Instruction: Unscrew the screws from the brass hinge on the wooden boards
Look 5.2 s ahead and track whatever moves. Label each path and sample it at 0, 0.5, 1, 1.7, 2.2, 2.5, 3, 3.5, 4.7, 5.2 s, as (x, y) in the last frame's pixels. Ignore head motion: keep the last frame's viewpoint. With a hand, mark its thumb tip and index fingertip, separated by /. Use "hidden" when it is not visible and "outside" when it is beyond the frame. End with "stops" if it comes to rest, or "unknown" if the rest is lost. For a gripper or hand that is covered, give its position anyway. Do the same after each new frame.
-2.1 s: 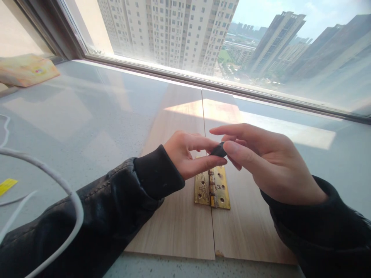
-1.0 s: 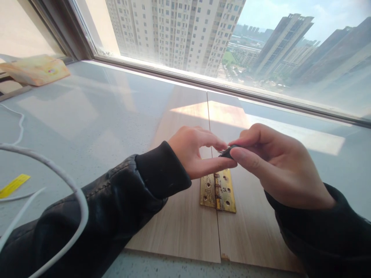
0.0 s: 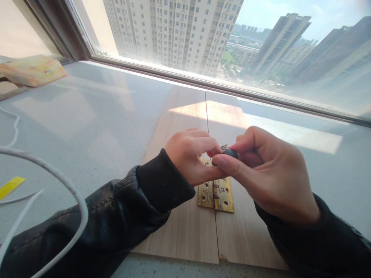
black-handled screwdriver: (228, 154) (222, 158) (227, 150) (222, 144) (222, 146) (221, 148) (221, 151) (221, 148) (218, 158) (221, 156)
left hand: (231, 166)/(217, 161) (231, 173)/(232, 168) (235, 167)/(227, 162) (234, 151)/(240, 145) (241, 135)/(222, 159) (237, 135)/(240, 149) (234, 136)/(239, 146) (234, 135)/(229, 144) (238, 143)/(236, 140) (250, 141)/(245, 149)
right hand: (212, 157)/(233, 160) (224, 161)/(220, 158) (213, 153)/(235, 158) (282, 169)/(278, 180) (279, 171)/(273, 186) (278, 171)/(273, 187) (277, 171)/(273, 188) stops

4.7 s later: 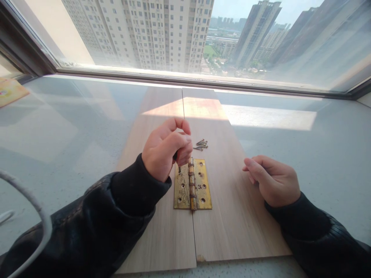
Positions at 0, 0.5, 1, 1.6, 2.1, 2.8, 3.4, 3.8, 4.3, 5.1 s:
black-handled screwdriver: (176, 157) (178, 155) (180, 152) (179, 151) (174, 151) (180, 155) (178, 157) (165, 154) (172, 146) hidden
left hand: (193, 138)/(191, 136) (205, 134)/(200, 143) (196, 136)/(184, 151) (191, 135)/(190, 147) (194, 138)/(187, 151) (198, 145)/(200, 154) (194, 145)/(198, 149) (184, 143)/(183, 140) (187, 140)/(191, 141) (193, 147)/(194, 155)

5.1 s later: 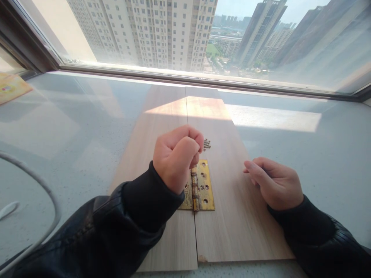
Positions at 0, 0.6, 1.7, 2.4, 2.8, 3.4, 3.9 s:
black-handled screwdriver: hidden hidden (189, 146) hidden hidden hidden (171, 152)
left hand: (197, 147)/(199, 156) (200, 147)/(205, 153) (212, 144)/(191, 162) (208, 132)/(205, 151) (211, 143)/(195, 163) (209, 140)/(205, 155) (179, 141)/(180, 145)
right hand: (247, 162)/(249, 178) (246, 162)/(250, 179) (246, 162)/(249, 178) (246, 162)/(249, 179) (245, 162)/(249, 178) (245, 163)/(249, 179) (237, 164)/(242, 150)

